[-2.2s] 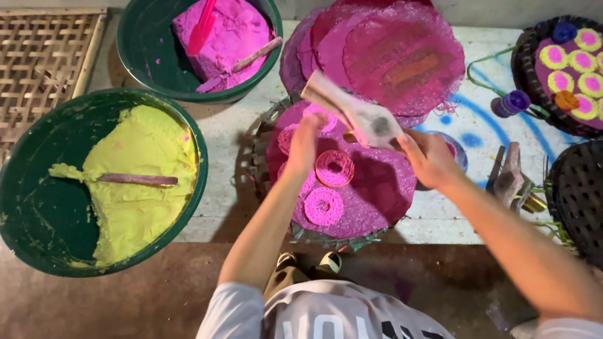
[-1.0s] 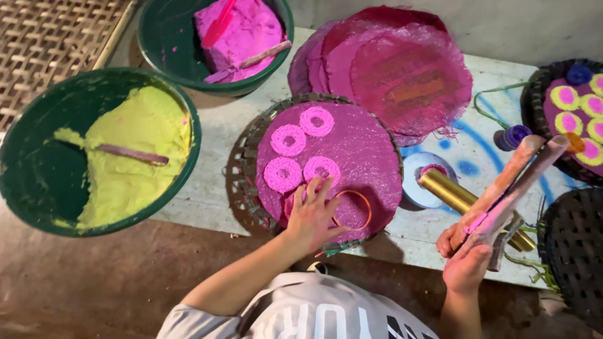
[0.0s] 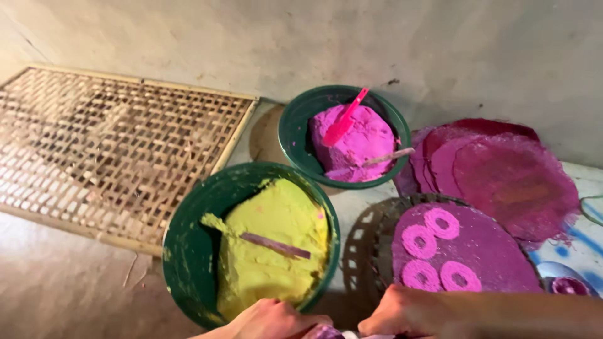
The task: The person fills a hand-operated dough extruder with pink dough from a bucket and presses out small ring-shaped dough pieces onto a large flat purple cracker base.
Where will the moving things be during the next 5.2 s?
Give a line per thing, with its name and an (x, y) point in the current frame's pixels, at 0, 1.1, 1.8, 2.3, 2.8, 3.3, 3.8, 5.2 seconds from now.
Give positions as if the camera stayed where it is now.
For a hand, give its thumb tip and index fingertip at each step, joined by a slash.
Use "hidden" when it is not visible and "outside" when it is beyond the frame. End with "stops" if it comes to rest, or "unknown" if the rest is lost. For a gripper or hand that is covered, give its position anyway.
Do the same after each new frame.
wooden dough extruder with brass barrel: (330, 333) (191, 205) (194, 198) (233, 179) (257, 200) (252, 202) (231, 196) (243, 208)
wooden spatula stick with pink dough: (384, 158) (326, 129) (326, 150) (326, 174) (317, 205) (312, 192) (306, 177) (261, 214)
left hand: (315, 331)/(319, 335) (208, 220)/(208, 214) (211, 212)/(209, 205) (251, 191)/(232, 154) (251, 202)/(247, 171) (246, 202)/(242, 172) (233, 211)/(223, 183) (255, 221)/(254, 195)
right hand: outside (347, 136)/(349, 138) (317, 156)/(318, 157) (350, 173)/(338, 183) (335, 195)/(321, 195) (260, 211)/(249, 196) (310, 226)/(310, 226) (287, 218)/(280, 208)

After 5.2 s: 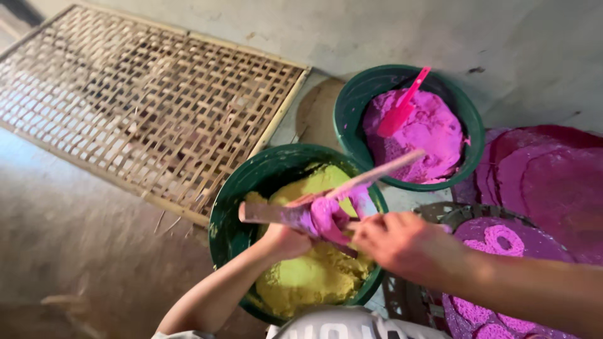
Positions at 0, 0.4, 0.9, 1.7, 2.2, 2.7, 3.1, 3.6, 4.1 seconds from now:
wooden dough extruder with brass barrel: (320, 209) (310, 204) (296, 201) (307, 195) (282, 159) (283, 139) (271, 142) outside outside
wooden spatula stick with pink dough: (351, 225) (363, 209) (362, 213) (404, 222) (317, 178) (321, 184) (432, 163) (463, 188) (463, 188)
left hand: (331, 225)/(335, 196) (325, 221)/(324, 184) (305, 219)/(296, 169) (318, 213)/(313, 169) (288, 189)/(270, 146) (293, 148)/(278, 127) (281, 174)/(279, 161) outside/(516, 335) outside
right hand: (382, 237)/(376, 224) (423, 220)/(393, 202) (401, 233)/(385, 214) (351, 218)/(344, 205) (340, 201)/(324, 172) (336, 199)/(326, 178) (433, 160)/(437, 132) outside outside

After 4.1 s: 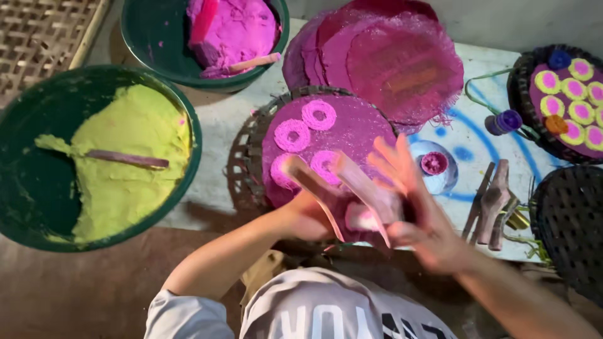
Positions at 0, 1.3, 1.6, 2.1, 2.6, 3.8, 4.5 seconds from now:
wooden dough extruder with brass barrel: (358, 202) (399, 187) (392, 180) (420, 187) (504, 200) (403, 149) (393, 144)
orange ring mold: hidden (366, 204) (366, 204) (366, 204) (372, 205) (375, 170) (375, 170)
left hand: (360, 236)/(370, 213) (322, 148)/(332, 147) (312, 133)/(327, 136) (343, 144)/(364, 141) (370, 229)/(373, 173) (321, 105)/(342, 115) (326, 100)/(337, 113)
right hand: (395, 230)/(381, 183) (428, 195)/(422, 214) (418, 193)/(415, 213) (454, 201)/(457, 225) (564, 231)/(479, 214) (428, 156)/(436, 192) (412, 155)/(414, 170)

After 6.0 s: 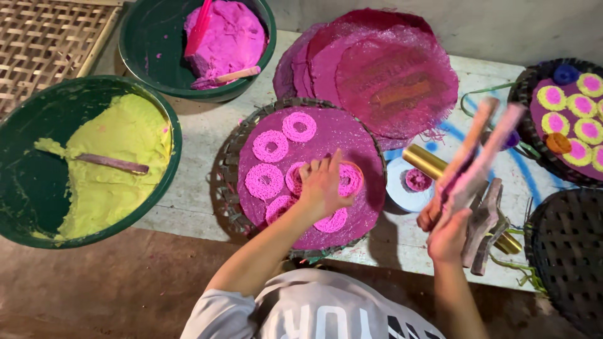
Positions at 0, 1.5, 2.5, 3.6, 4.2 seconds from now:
wooden dough extruder with brass barrel: (457, 184) (300, 326) (90, 177) outside (69, 90)
orange ring mold: (346, 179) (322, 152) stops
wooden spatula stick with pink dough: (234, 76) (234, 76) (234, 76) (240, 73) (173, 118)
left hand: (350, 199)/(333, 147) (281, 314)/(294, 292) (73, 210)/(94, 197) outside (68, 100)/(40, 52)
right hand: (476, 214)/(434, 197) outside/(333, 301) (29, 175)/outside (219, 68)/(214, 63) (126, 104)/(132, 106)

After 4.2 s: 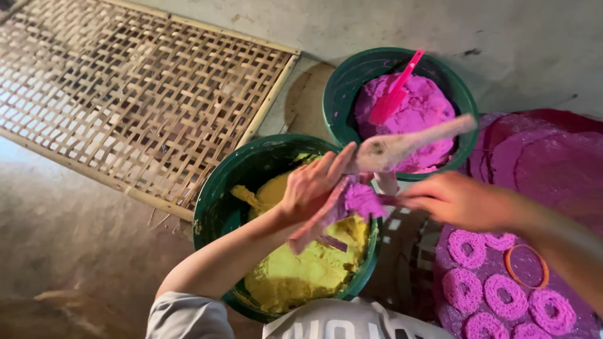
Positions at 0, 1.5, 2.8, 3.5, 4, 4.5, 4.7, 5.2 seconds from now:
wooden dough extruder with brass barrel: (358, 179) (288, 129) outside outside outside outside outside outside
orange ring mold: (527, 266) (527, 266) (527, 266) (543, 276) (555, 279) (569, 281) stops
wooden spatula stick with pink dough: (391, 201) (326, 181) (408, 132) stops
left hand: (348, 186)/(345, 138) (304, 139)/(273, 100) outside/(469, 318) (558, 316)/(571, 299) outside (566, 219)/(582, 215) (536, 206)/(548, 204) (539, 198)/(547, 199)
right hand: (412, 205)/(404, 202) (345, 196)/(333, 167) outside outside outside outside outside outside

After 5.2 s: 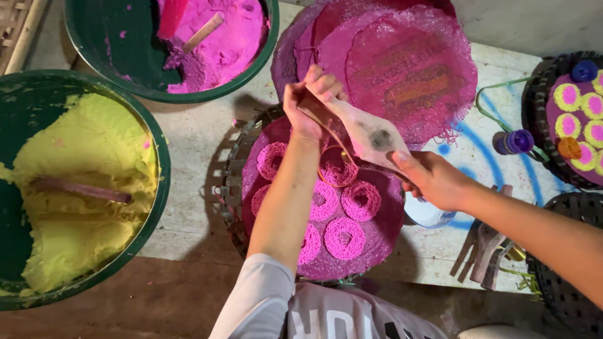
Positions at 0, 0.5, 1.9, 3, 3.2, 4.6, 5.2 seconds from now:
wooden dough extruder with brass barrel: (370, 141) (367, 155) (511, 224) (522, 239) (533, 245) (458, 230) (378, 222)
orange ring mold: (337, 167) (337, 167) (353, 170) (362, 156) (385, 142) (258, 202) (245, 206)
round woven tray with purple sheet: (320, 193) (320, 193) (320, 193) (320, 193) (320, 193) (331, 220) (296, 229)
left hand: (298, 85)/(307, 84) (302, 100)/(311, 100) (353, 188)/(366, 160) (365, 181)/(365, 122) (385, 155)/(390, 104) (263, 245)/(228, 198) (252, 229)/(239, 161)
right hand: (397, 155)/(398, 182) (399, 166)/(399, 199) (534, 282)/(466, 242) (539, 295)/(474, 245) (548, 302)/(482, 255) (477, 287)/(414, 247) (393, 274)/(362, 257)

